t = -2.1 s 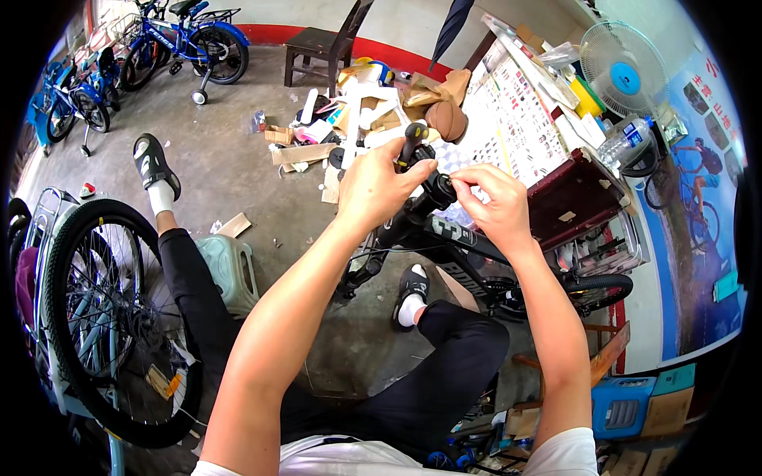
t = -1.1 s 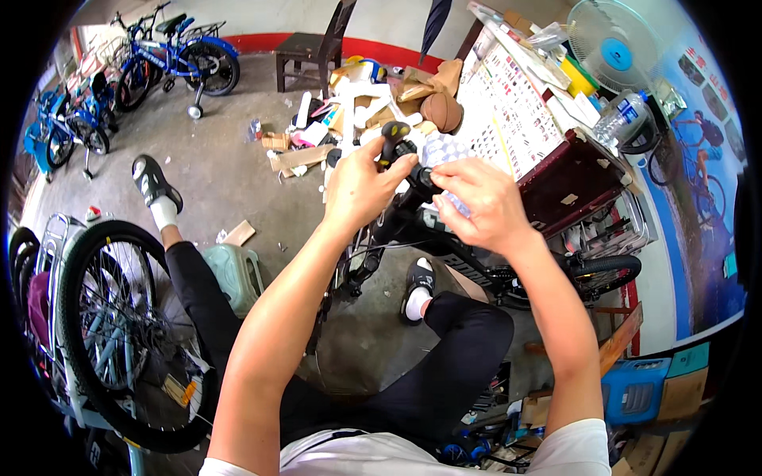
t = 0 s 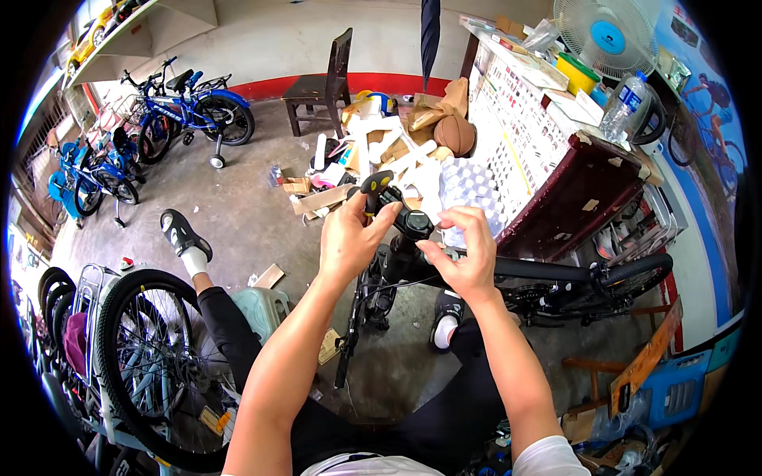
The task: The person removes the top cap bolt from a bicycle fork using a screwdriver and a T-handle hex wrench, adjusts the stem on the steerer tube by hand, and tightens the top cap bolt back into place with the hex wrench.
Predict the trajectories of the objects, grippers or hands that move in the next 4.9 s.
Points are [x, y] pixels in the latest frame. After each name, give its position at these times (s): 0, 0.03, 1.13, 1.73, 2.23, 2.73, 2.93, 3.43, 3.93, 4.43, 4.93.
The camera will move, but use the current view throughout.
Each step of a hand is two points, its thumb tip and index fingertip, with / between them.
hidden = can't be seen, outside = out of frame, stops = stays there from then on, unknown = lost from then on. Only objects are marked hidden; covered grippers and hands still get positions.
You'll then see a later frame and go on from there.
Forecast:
black and yellow T-handle hex wrench: [375, 190] [374, 190] [372, 194] [361, 211] [322, 223] [314, 241] [317, 251] [318, 264] [350, 300] [362, 303] [364, 302]
black bicycle frame with fork: [500, 274] [502, 273] [508, 271] [457, 272] [460, 267] [462, 270] [459, 270] [458, 271] stops
black bicycle stem with top cap: [405, 215] [405, 215] [404, 221] [394, 222] stops
left hand: [396, 205]/[372, 223] [395, 206]/[372, 220] [389, 214]/[373, 206] [390, 227]/[360, 219] [345, 237]/[334, 218] [332, 254]/[331, 240] [331, 265]/[332, 260] [334, 279]/[332, 262] [370, 305]/[355, 296] [383, 305]/[364, 296] [385, 304]/[365, 296]
right hand: [423, 241]/[440, 224] [422, 241]/[438, 219] [417, 250]/[419, 219] [425, 232]/[422, 213] [423, 215]/[427, 211] [430, 230]/[426, 216] [429, 231]/[425, 214] [418, 238]/[421, 212] [407, 244]/[408, 211] stops

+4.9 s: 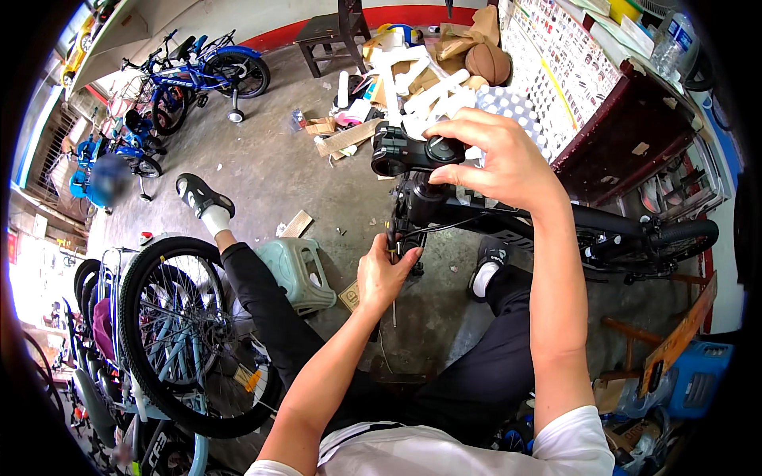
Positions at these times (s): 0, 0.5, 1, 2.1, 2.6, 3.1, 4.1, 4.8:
black and yellow T-handle hex wrench: [392, 248] [390, 247] [391, 245] [392, 251] [394, 246] [395, 245] [201, 117] outside
left hand: [415, 250]/[394, 241] [418, 251]/[393, 242] [419, 250]/[394, 242] [421, 254]/[392, 254] [423, 252]/[393, 253] [424, 252]/[393, 252] [234, 144]/[257, 111] [453, 10]/[449, 19]
right hand: [435, 181]/[436, 139] [434, 181]/[436, 138] [436, 178]/[435, 136] [439, 176]/[456, 150] [439, 175]/[458, 148] [442, 172]/[454, 142] [464, 113]/[459, 110] [446, 123]/[442, 122]

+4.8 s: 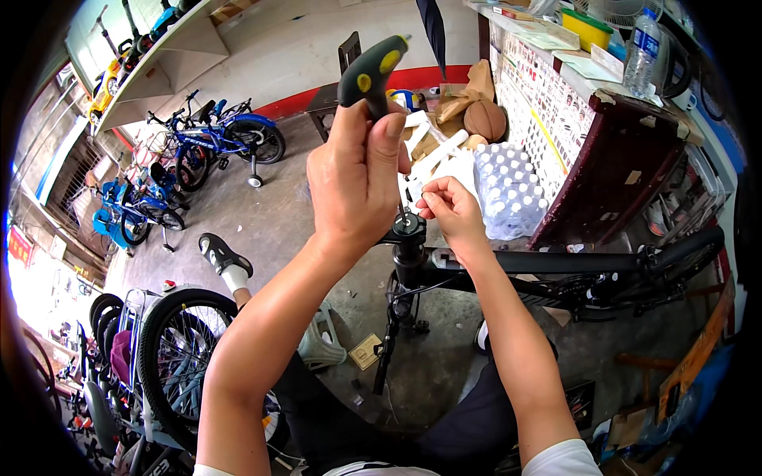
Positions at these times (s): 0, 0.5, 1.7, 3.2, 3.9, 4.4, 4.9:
black and yellow T-handle hex wrench: [375, 89] [391, 90] [484, 85] [390, 94] [375, 103] [384, 121] [356, 261]
black bicycle stem with top cap: [399, 228] [399, 228] hidden [384, 218] [396, 224] [384, 227] [396, 220]
left hand: [387, 113]/[393, 117] [417, 110]/[380, 80] [511, 132]/[485, 84] [406, 35]/[450, 64] [388, 52]/[400, 85] [425, 77]/[391, 75] outside
right hand: [426, 194]/[424, 193] [425, 198]/[421, 197] [445, 197]/[447, 192] [410, 217]/[409, 216] [423, 222]/[419, 221] [410, 228]/[407, 227] [421, 222]/[419, 220]

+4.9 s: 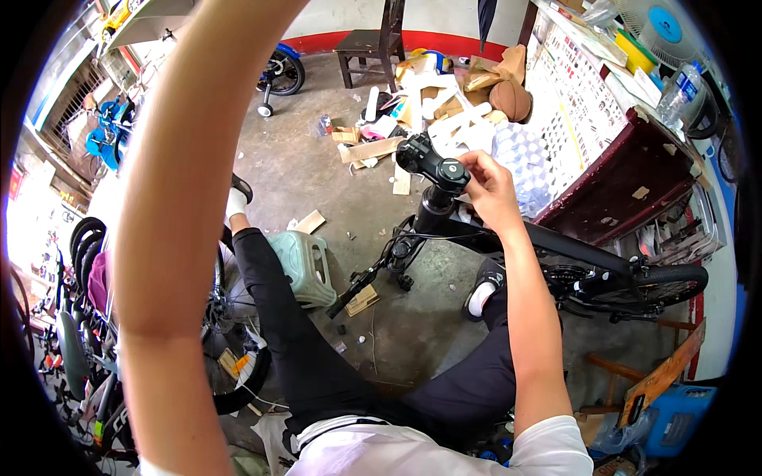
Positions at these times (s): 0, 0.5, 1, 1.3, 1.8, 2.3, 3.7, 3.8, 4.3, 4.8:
black and yellow T-handle hex wrench: [388, 204] [355, 255] [396, 245] [402, 246] [404, 243] [407, 244] [406, 246] [405, 249] [410, 339] [412, 334]
black bicycle frame with fork: [488, 239] [488, 239] [489, 236] [488, 236] [490, 230] [482, 231] [507, 234] stops
black bicycle stem with top cap: [432, 164] [430, 165] [436, 163] [441, 161] [443, 162] [449, 160] [439, 165] stops
right hand: [456, 171]/[454, 169] [488, 148]/[480, 141] [443, 193]/[453, 159] [451, 191]/[456, 158] [455, 189]/[459, 159] [439, 176]/[457, 160] [517, 160]/[513, 152] [523, 161]/[518, 151] [537, 166]/[534, 162] [528, 198]/[529, 194]

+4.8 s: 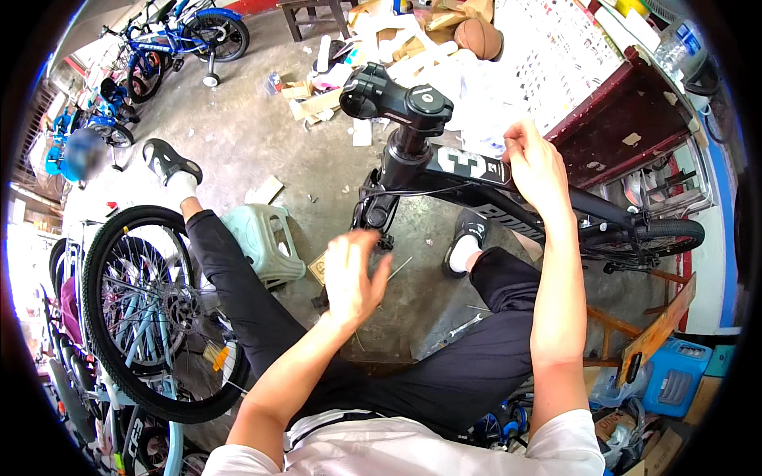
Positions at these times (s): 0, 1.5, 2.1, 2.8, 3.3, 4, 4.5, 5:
black bicycle frame with fork: [488, 184] [488, 167] [499, 166] [496, 170] [482, 165] [480, 169] [489, 161] [476, 164]
left hand: [387, 260]/[373, 234] [387, 177]/[366, 170] [389, 178]/[374, 166] [387, 187]/[379, 175] [379, 179]/[372, 169] [389, 185]/[379, 171] [393, 185]/[380, 175] [398, 186]/[383, 179]
right hand: [512, 141]/[513, 137] [565, 170]/[550, 206] [568, 172]/[556, 209] [565, 170]/[555, 204] [550, 166]/[546, 202] [467, 248]/[469, 244] [446, 195]/[447, 188] [418, 62]/[423, 64]

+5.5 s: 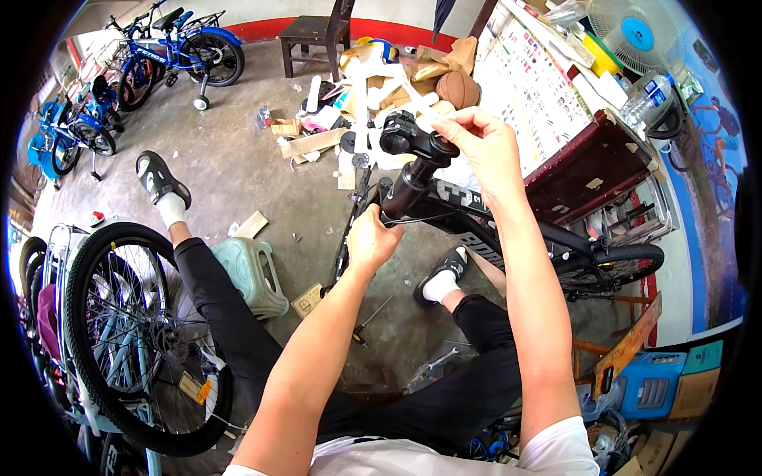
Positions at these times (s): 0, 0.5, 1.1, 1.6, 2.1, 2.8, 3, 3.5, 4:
black bicycle frame with fork: [470, 214] [459, 217] [461, 225] [471, 231] [467, 228] [462, 218] [449, 214] stops
left hand: [396, 227]/[381, 220] [398, 226]/[381, 219] [399, 224]/[380, 221] [399, 226]/[380, 223] [397, 223]/[378, 219] [370, 252]/[348, 231] [312, 284]/[303, 277] [314, 316]/[308, 314] [310, 320]/[304, 318]
right hand: [436, 124]/[439, 128] [447, 152]/[447, 139] [437, 168]/[448, 131] [445, 186]/[451, 131] [454, 180]/[449, 127] [492, 190]/[494, 157] [493, 186]/[490, 167] [485, 187]/[477, 176] [469, 191]/[465, 180]

